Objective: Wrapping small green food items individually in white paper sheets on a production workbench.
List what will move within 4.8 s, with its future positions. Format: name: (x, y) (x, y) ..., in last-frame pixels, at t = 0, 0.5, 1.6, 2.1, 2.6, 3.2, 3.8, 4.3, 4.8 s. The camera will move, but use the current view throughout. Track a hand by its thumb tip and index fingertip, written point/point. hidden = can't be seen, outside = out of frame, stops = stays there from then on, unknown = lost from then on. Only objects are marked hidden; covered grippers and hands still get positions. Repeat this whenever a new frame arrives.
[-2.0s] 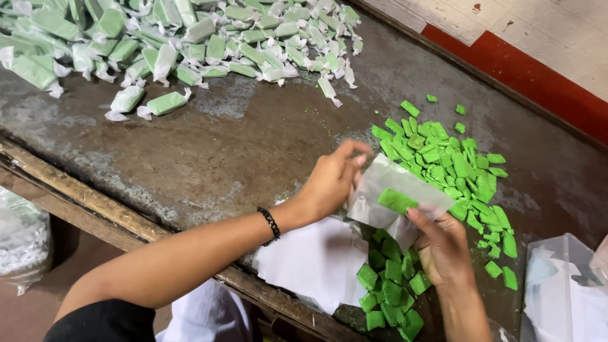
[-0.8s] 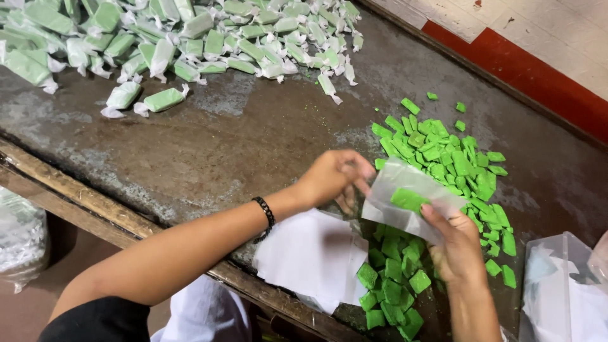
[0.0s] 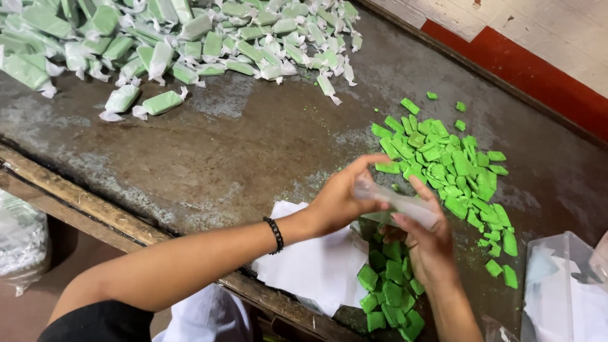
translucent white paper sheet: (395, 202) (400, 214) hidden hidden hidden hidden hidden hidden hidden
translucent white paper sheet: (313, 259) (313, 259) (313, 259) (337, 209) (388, 212) (395, 217) (396, 197) (397, 228) (414, 209)
green candy piece: hidden hidden hidden (445, 204) (358, 231) (384, 213) (385, 197) (392, 226) (407, 207)
left hand: (387, 209)/(392, 164) (388, 216)/(384, 209) (367, 173)/(367, 157) (341, 183)/(334, 185) (377, 223)/(381, 205) (384, 211)/(396, 176) (384, 192)/(378, 190) (395, 224)/(397, 217) (395, 218)/(404, 197)
right hand: (396, 217)/(413, 180) (396, 221)/(405, 216) (464, 204)/(463, 196) (440, 218)/(458, 216) (372, 234)/(378, 223) (387, 222)/(394, 210) (424, 210)/(427, 207) (403, 219)/(402, 213) (428, 207)/(431, 212)

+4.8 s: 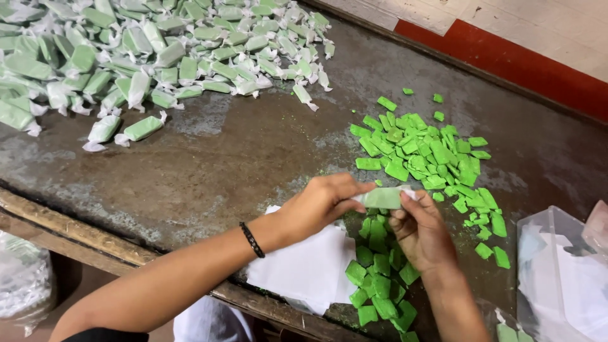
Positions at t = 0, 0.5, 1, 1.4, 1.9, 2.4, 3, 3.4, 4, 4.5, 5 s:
translucent white paper sheet: (383, 198) (385, 212) (373, 197) hidden hidden hidden hidden hidden hidden hidden hidden
green candy piece: (383, 198) (385, 213) (374, 198) hidden hidden hidden hidden hidden hidden hidden hidden
translucent white paper sheet: (300, 261) (300, 261) (300, 261) (300, 261) (320, 194) (329, 169) (317, 172) (307, 173) (312, 187) (328, 194) (340, 184)
green candy piece: hidden hidden hidden hidden (401, 204) (406, 220) hidden hidden hidden hidden hidden
green candy piece: hidden hidden hidden hidden hidden hidden hidden (373, 182) (371, 185) (344, 215) (351, 188)
left hand: (368, 208)/(375, 188) (368, 223)/(357, 220) (353, 187)/(356, 192) (312, 235)/(306, 220) (325, 179)/(321, 177) (318, 150)/(317, 151) (312, 146)/(315, 147) (309, 152)/(314, 154) (320, 164)/(322, 166) (342, 213)/(348, 176) (343, 187)/(347, 154)
right hand: (405, 196)/(409, 200) (414, 198)/(426, 207) (403, 199)/(413, 200) (393, 209)/(396, 190) (401, 209)/(405, 201) (413, 198)/(397, 199) (385, 192)/(384, 178) (379, 192)/(375, 182) (386, 187)/(376, 181) (350, 201)/(357, 178) (354, 195)/(349, 194)

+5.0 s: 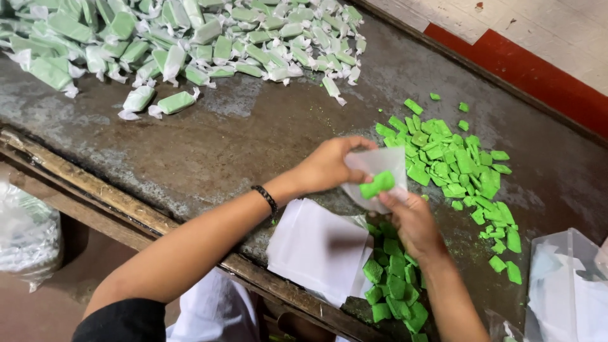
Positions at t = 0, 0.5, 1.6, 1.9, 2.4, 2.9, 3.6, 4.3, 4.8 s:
translucent white paper sheet: (376, 178) (383, 186) (388, 178) (395, 172) (396, 173) (393, 174) (398, 176) (399, 178) (390, 178)
green candy piece: (377, 184) (383, 181) (385, 179) (393, 175) (393, 175) (389, 176) (397, 176) (388, 184) (382, 190)
left hand: (370, 182)/(378, 150) (378, 189)/(384, 156) (381, 168)/(380, 168) (360, 134)/(366, 136) (374, 154)/(382, 134) (382, 173)/(382, 147) (369, 165)/(371, 128) (386, 179)/(380, 174) (384, 181)/(378, 143)
right hand: (380, 191)/(374, 189) (389, 189)/(387, 188) (390, 189)/(397, 180) (404, 190)/(411, 183) (404, 188)/(411, 186) (412, 184)/(408, 185) (414, 182)/(410, 179) (410, 186)/(399, 180) (397, 193)/(415, 162)

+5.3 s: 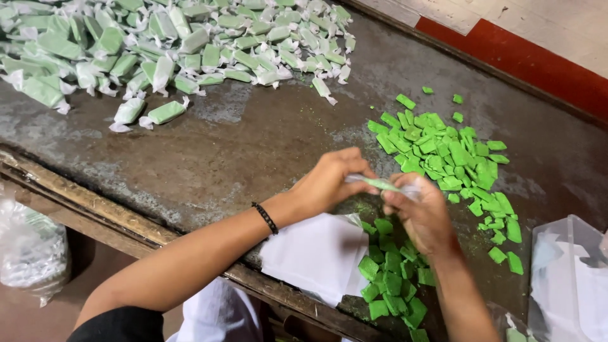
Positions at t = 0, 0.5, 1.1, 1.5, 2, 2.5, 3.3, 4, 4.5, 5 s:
translucent white paper sheet: (320, 251) (320, 251) (320, 251) (320, 251) (334, 228) (343, 206) (366, 196) (376, 197) (379, 182) (382, 181)
green candy piece: hidden hidden hidden hidden hidden (503, 203) (370, 195) (375, 197) (375, 188) (374, 188)
left hand: (374, 192)/(374, 181) (378, 184)/(377, 184) (330, 114)/(302, 76) (325, 233)/(323, 207) (335, 196)/(331, 197) (332, 188)/(345, 177) (359, 180)/(362, 177) (373, 190)/(382, 158) (375, 182)/(365, 175) (372, 184)/(363, 140)
right hand: (389, 192)/(395, 185) (416, 180)/(419, 185) (446, 177)/(449, 172) (506, 211)/(489, 194) (512, 230)/(491, 208) (508, 234)/(493, 213) (388, 194)/(382, 193) (382, 202)/(384, 182) (407, 195)/(400, 167) (378, 195)/(397, 194)

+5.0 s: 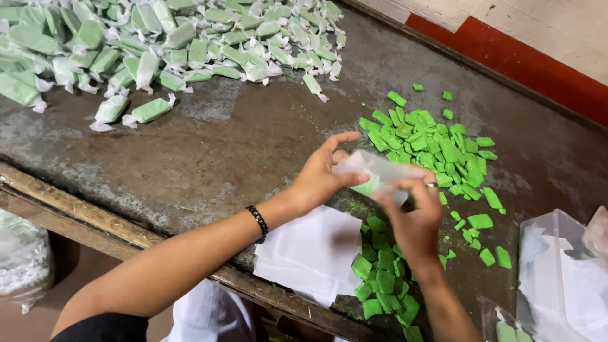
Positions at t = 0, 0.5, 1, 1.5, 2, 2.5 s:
translucent white paper sheet: (376, 177) (393, 176) (381, 192) (387, 183) (388, 194) hidden
green candy piece: (368, 184) (381, 183) (373, 194) (385, 183) (386, 194) hidden
left hand: (366, 180)/(357, 135) (354, 157)/(355, 128) (375, 212)/(378, 189) (373, 197)/(390, 170) (376, 204)/(358, 198) (347, 194)/(348, 180)
right hand: (372, 191)/(390, 190) (390, 188)/(427, 160) (390, 195)/(391, 186) (406, 185)/(406, 185) (403, 185)/(412, 186) (475, 204)/(471, 196)

